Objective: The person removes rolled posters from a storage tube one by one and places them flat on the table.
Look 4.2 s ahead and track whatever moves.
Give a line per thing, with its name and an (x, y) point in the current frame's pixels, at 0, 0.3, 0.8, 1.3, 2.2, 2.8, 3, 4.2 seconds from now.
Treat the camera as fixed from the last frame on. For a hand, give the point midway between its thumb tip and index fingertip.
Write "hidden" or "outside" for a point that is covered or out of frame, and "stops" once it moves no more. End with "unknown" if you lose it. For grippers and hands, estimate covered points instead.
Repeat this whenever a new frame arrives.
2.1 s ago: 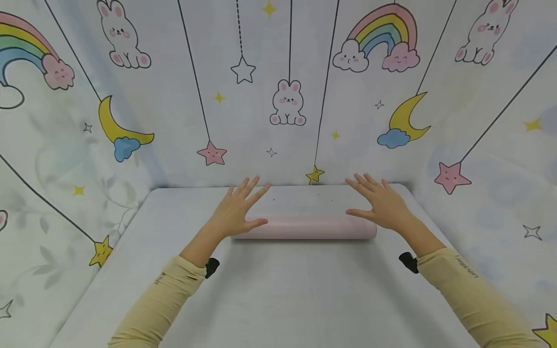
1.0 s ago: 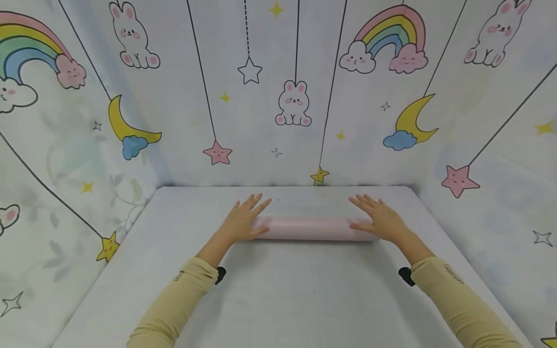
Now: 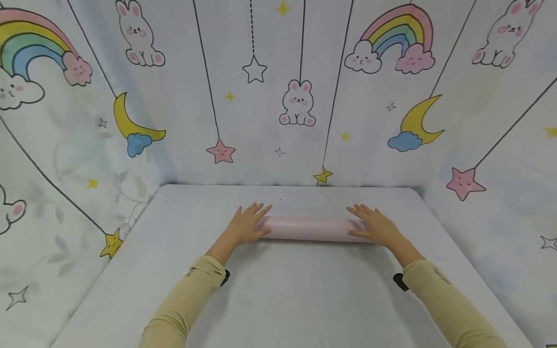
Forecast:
pink storage tube: (312, 229) (312, 229) (311, 228) (310, 228) (315, 235) (324, 243) (325, 243) (330, 248)
left hand: (272, 219) (272, 222) (270, 225) (270, 225) (275, 233) (282, 240) (284, 241) (288, 246)

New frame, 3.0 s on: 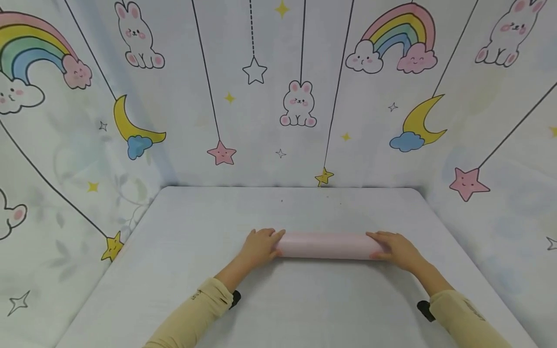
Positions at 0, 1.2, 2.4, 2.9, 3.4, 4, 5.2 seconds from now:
left hand: (285, 244) (289, 248) (289, 248) (289, 249) (289, 247) (254, 240) (257, 244)
right hand: (372, 247) (376, 252) (326, 251) (320, 251) stops

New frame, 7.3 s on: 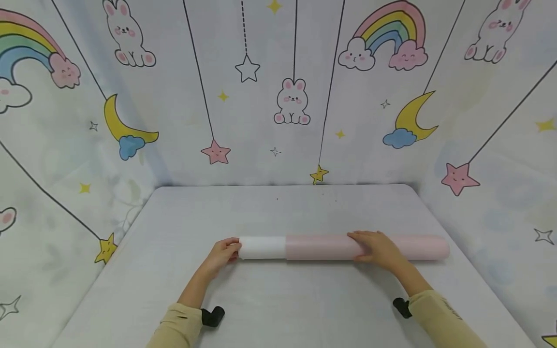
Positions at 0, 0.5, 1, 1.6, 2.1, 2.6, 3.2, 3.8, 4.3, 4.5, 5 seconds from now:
pink storage tube: (367, 247) (382, 247) (385, 247) (385, 248) (385, 247) (385, 247) (385, 248) (385, 248) (385, 245) (385, 240) (387, 228)
white-backed rolled posters: (267, 247) (274, 247) (274, 247) (275, 247) (275, 247) (274, 247) (268, 249) (251, 252) (250, 252) (252, 254) (253, 257)
left hand: (243, 244) (237, 244) (234, 243) (265, 228) (292, 241) (292, 245) (285, 249) (269, 253) (269, 255) stops
right hand: (355, 248) (369, 249) (372, 249) (372, 248) (373, 249) (372, 249) (372, 249) (373, 249) (372, 243) (370, 236) (374, 220)

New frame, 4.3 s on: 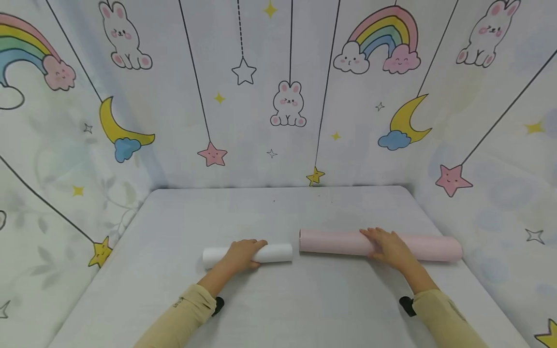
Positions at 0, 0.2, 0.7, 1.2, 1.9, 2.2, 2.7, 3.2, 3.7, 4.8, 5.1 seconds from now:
pink storage tube: (380, 246) (381, 241) (382, 228) (387, 221) (389, 218) stops
white-backed rolled posters: (247, 254) (248, 256) (249, 259) (248, 259) (249, 259) (249, 259) (249, 257) (251, 258) (263, 258) (283, 259) (283, 259)
left hand: (265, 257) (266, 258) (267, 260) (266, 261) (266, 260) (266, 260) (267, 259) (269, 259) (281, 259) (298, 261) (297, 262)
right hand: (368, 244) (366, 237) (369, 221) (374, 214) (377, 211) (379, 211) (368, 208) (340, 217) (315, 236) (303, 257) (303, 258)

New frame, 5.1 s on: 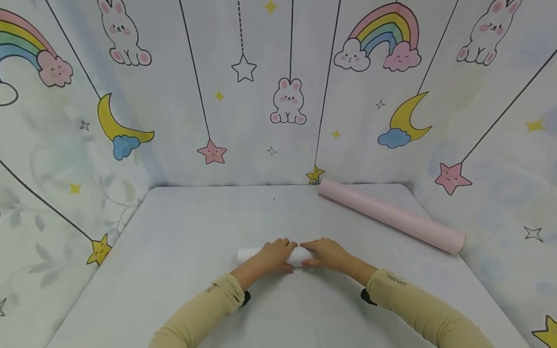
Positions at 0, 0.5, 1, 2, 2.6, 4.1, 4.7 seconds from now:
white-backed rolled posters: (283, 257) (292, 257) (295, 257) (296, 265) (301, 263) (290, 262) (288, 264)
left hand: (297, 260) (287, 259) (280, 258) (287, 282) (300, 287) (286, 263) (294, 247)
right hand: (303, 257) (310, 257) (316, 256) (311, 240) (302, 234) (293, 247) (285, 252)

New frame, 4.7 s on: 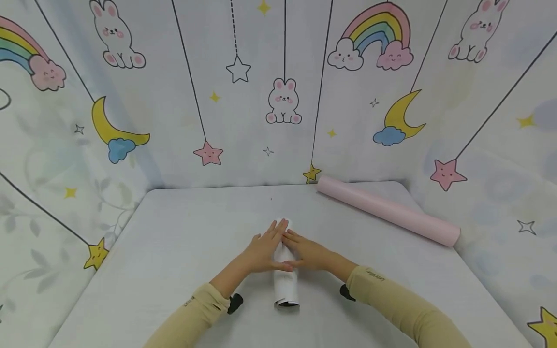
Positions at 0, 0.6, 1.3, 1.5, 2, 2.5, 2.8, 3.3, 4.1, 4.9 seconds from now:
left hand: (291, 246) (292, 255) (269, 269) (267, 270) (265, 271) (264, 270) (264, 270) (262, 269) (257, 270) (246, 270)
right hand: (283, 251) (282, 253) (279, 260) (278, 263) (275, 270) (278, 269) (282, 268) (283, 268) (293, 268) (306, 265)

